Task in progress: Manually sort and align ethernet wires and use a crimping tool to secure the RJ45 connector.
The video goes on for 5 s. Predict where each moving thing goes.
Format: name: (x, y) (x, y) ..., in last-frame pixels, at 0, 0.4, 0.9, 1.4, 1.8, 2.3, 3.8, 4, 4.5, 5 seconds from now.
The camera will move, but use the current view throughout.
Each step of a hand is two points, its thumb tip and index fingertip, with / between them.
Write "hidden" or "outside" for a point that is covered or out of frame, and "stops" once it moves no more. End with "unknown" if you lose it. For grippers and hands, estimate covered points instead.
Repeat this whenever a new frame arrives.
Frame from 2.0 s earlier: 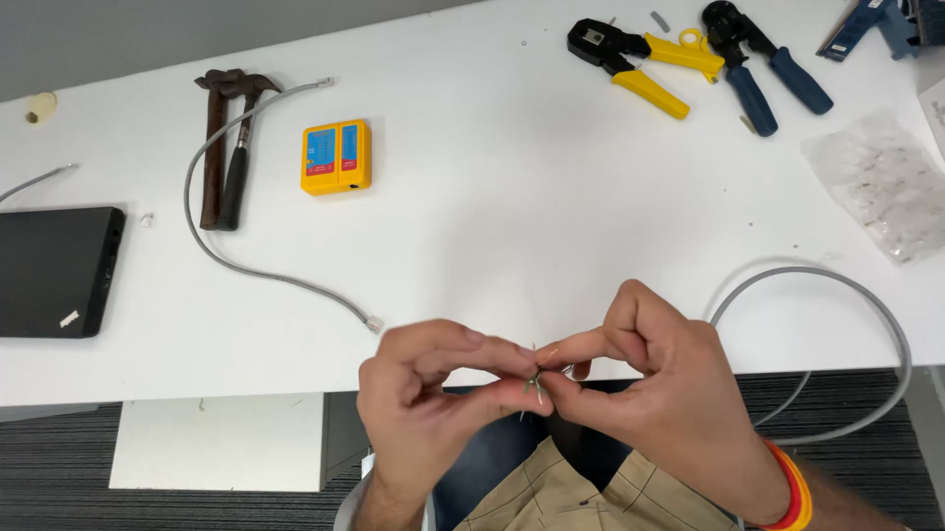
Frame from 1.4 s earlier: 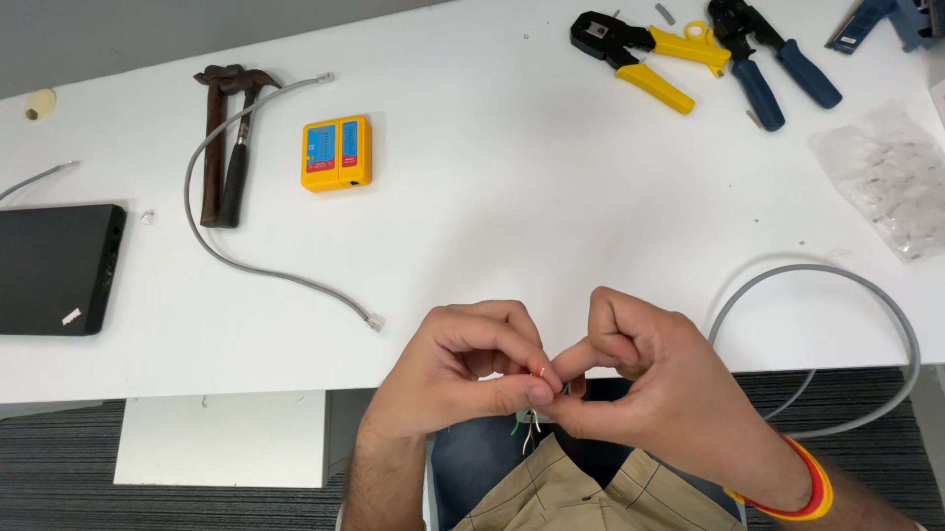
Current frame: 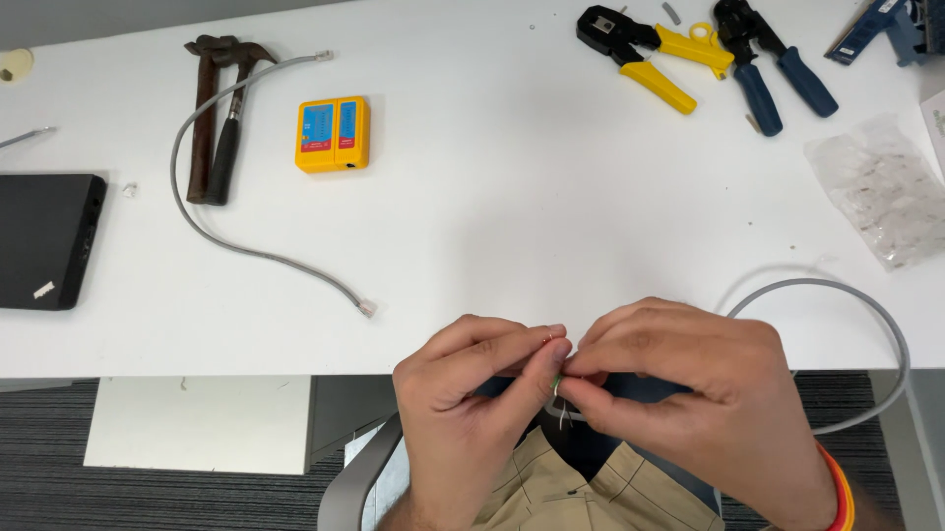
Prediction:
left hand: (557, 351)/(555, 330) (551, 344)/(549, 324) (544, 350)/(545, 330) (576, 390)/(567, 365) (541, 372)/(548, 356) (564, 383)/(561, 357) (561, 378)/(577, 380) (555, 370)/(573, 373) (560, 370)/(577, 360) (574, 387)/(574, 387)
right hand: (570, 391)/(577, 365) (562, 381)/(574, 358) (572, 364)/(566, 354) (578, 362)/(594, 385) (566, 369)/(573, 387) (586, 373)/(586, 360) (597, 380)/(588, 368) (595, 377)/(593, 357) (595, 361)/(597, 351) (598, 370)/(589, 362)

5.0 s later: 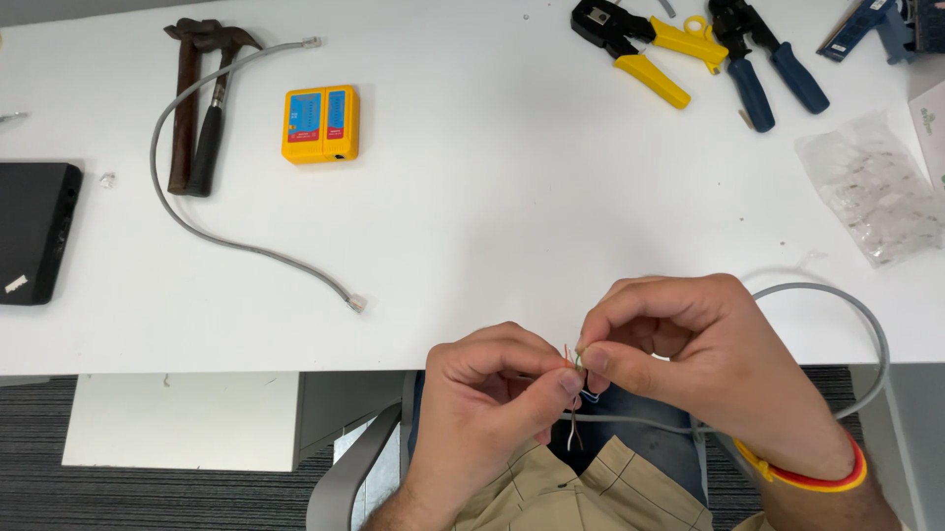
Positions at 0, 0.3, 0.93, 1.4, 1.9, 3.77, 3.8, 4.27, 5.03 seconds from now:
gray ethernet cable with exposed colored wires: (797, 286) (795, 285) (793, 286) (791, 285) (789, 282) outside outside outside outside
left hand: (570, 376)/(570, 376) (581, 385)/(574, 389) (567, 384)/(577, 380) (568, 388)/(573, 390) (551, 354)/(561, 347) unknown
right hand: (595, 359)/(585, 351) (594, 369)/(585, 361) (599, 370)/(577, 356) (592, 379)/(577, 368) (569, 330)/(555, 327) (587, 345)/(564, 327) (586, 343)/(563, 327) (596, 334)/(582, 322) (601, 335)/(606, 306)

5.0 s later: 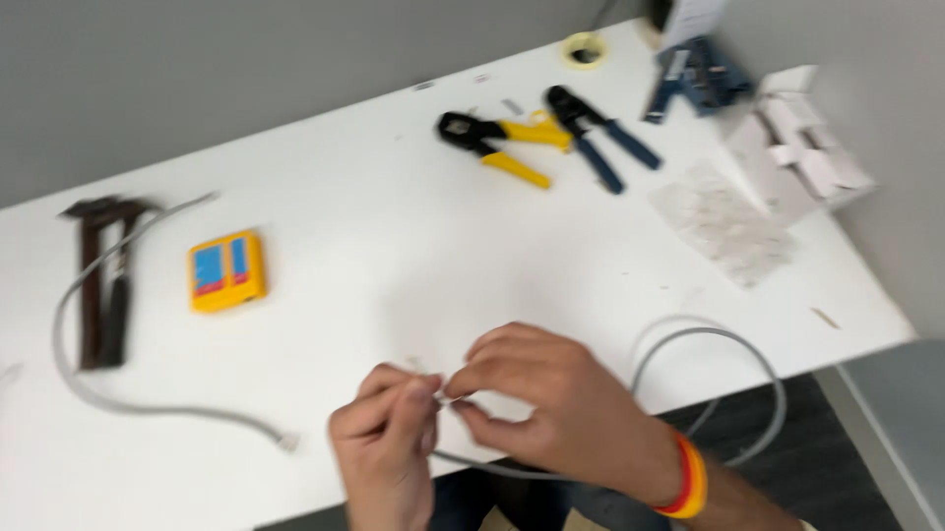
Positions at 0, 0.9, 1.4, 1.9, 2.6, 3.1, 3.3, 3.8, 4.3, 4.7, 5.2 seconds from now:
gray ethernet cable with exposed colored wires: (700, 330) (660, 330) (666, 331) (663, 333) (720, 313) (771, 315) (768, 320) (740, 319) (667, 338) (649, 334) (650, 334)
left hand: (421, 383)/(436, 383) (493, 413)/(498, 410) (499, 419)/(502, 414) (496, 418)/(499, 417) (478, 413)/(484, 408) (469, 416)/(478, 416) (464, 415)/(473, 417) (467, 404)/(476, 411) (439, 381)/(458, 385) (441, 383)/(458, 388) (468, 400)/(479, 401)
right hand: (461, 416)/(455, 391) (499, 397)/(492, 379) (503, 390)/(501, 395) (501, 400)/(494, 396) (488, 395)/(485, 390) (492, 417)/(498, 408) (490, 412)/(492, 405) (479, 394)/(478, 390) (493, 378)/(491, 371) (482, 423)/(481, 397) (489, 394)/(491, 386)

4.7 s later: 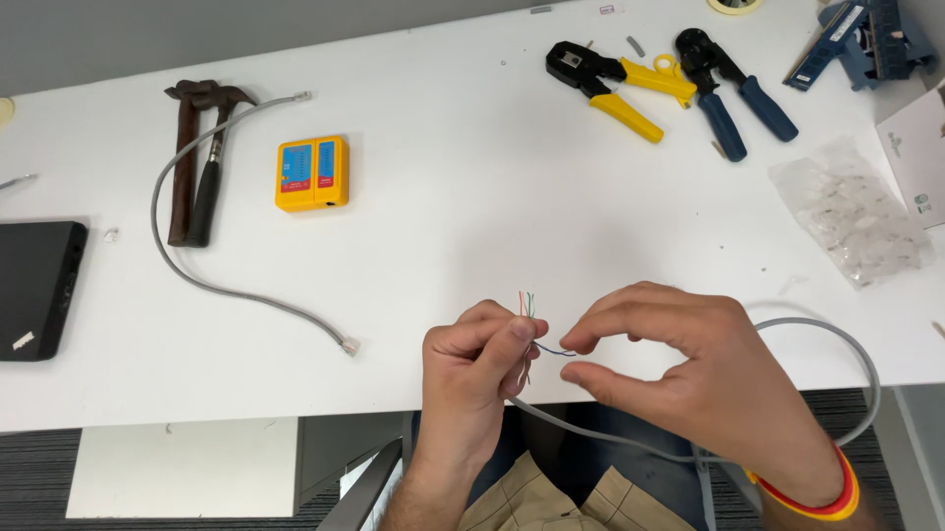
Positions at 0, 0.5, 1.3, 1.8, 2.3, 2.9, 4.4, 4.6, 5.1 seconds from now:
gray ethernet cable with exposed colored wires: (793, 320) (796, 321) (801, 319) (796, 328) (798, 324) (809, 332) (797, 330) stops
left hand: (524, 321)/(540, 330) (549, 344)/(560, 349) (553, 353)/(558, 358) (531, 342)/(538, 348) (552, 353)/(557, 360) (555, 364)/(559, 368) (520, 334)/(528, 343) (519, 331)/(527, 339) (526, 342)/(532, 353)
right hand: (571, 374)/(573, 347) (580, 345)/(582, 337) (574, 343)/(569, 332) (572, 393)/(568, 370) (581, 361)/(580, 346) (583, 352)/(571, 333) (570, 360)/(570, 386) (547, 374)/(560, 348) (558, 357)/(560, 373)

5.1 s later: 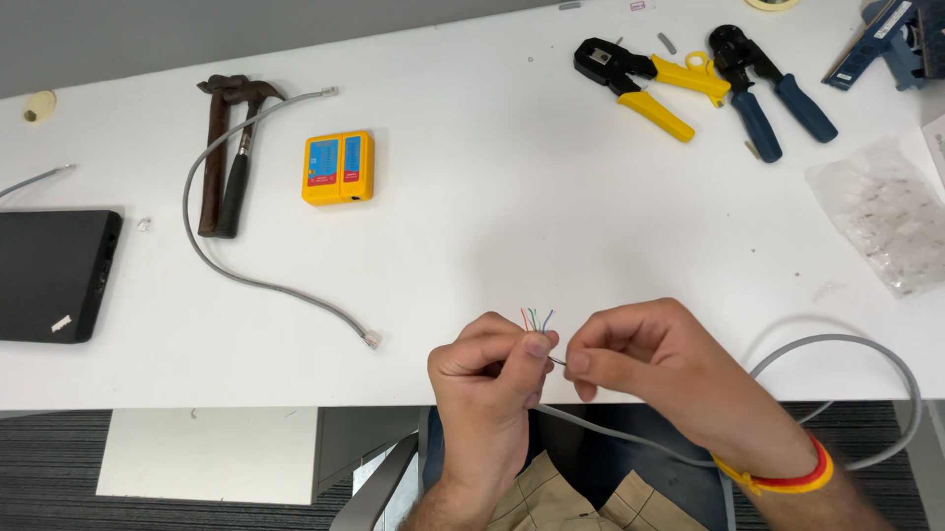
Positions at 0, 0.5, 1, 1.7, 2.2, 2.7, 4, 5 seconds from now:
left hand: (542, 341)/(549, 352) (525, 329)/(535, 357) (540, 333)/(547, 356) (531, 348)/(542, 362) (540, 362)/(545, 379) (544, 362)/(545, 377) (550, 352)/(556, 362) (557, 363)/(565, 377)
right hand: (575, 358)/(577, 374) (572, 373)/(576, 349) (577, 390)/(565, 365) (567, 373)/(579, 377) (597, 406)/(579, 394) (591, 400)/(586, 376) (596, 395)/(596, 376) (592, 362)/(600, 345)

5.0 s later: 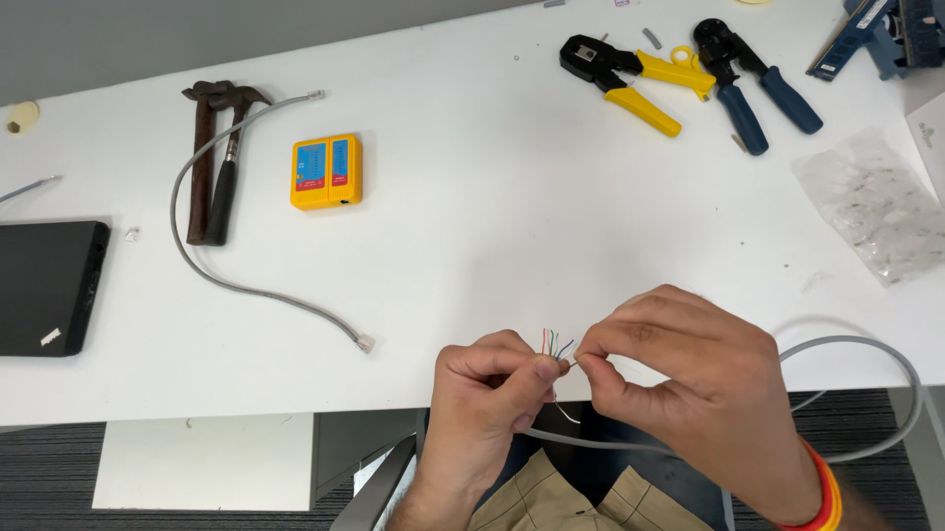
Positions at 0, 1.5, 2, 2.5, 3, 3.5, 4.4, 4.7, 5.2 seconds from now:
gray ethernet cable with exposed colored wires: (839, 339) (843, 338) (840, 334) (837, 335) (828, 337) (827, 339) (824, 336) stops
left hand: (548, 361)/(556, 375) (551, 384)/(549, 389) (557, 384)/(557, 385) (557, 379)/(558, 376) (550, 375)/(552, 374) (554, 388)/(553, 381) (534, 378)/(550, 375) (536, 378)/(549, 382) (527, 358)/(543, 366)
right hand: (582, 360)/(590, 343) (565, 369)/(556, 367) (566, 364)/(564, 366) (577, 362)/(576, 371) (583, 381)/(570, 352) (573, 387)/(578, 376) (583, 377)/(586, 361) (580, 385)/(575, 374) (565, 401)/(567, 361)

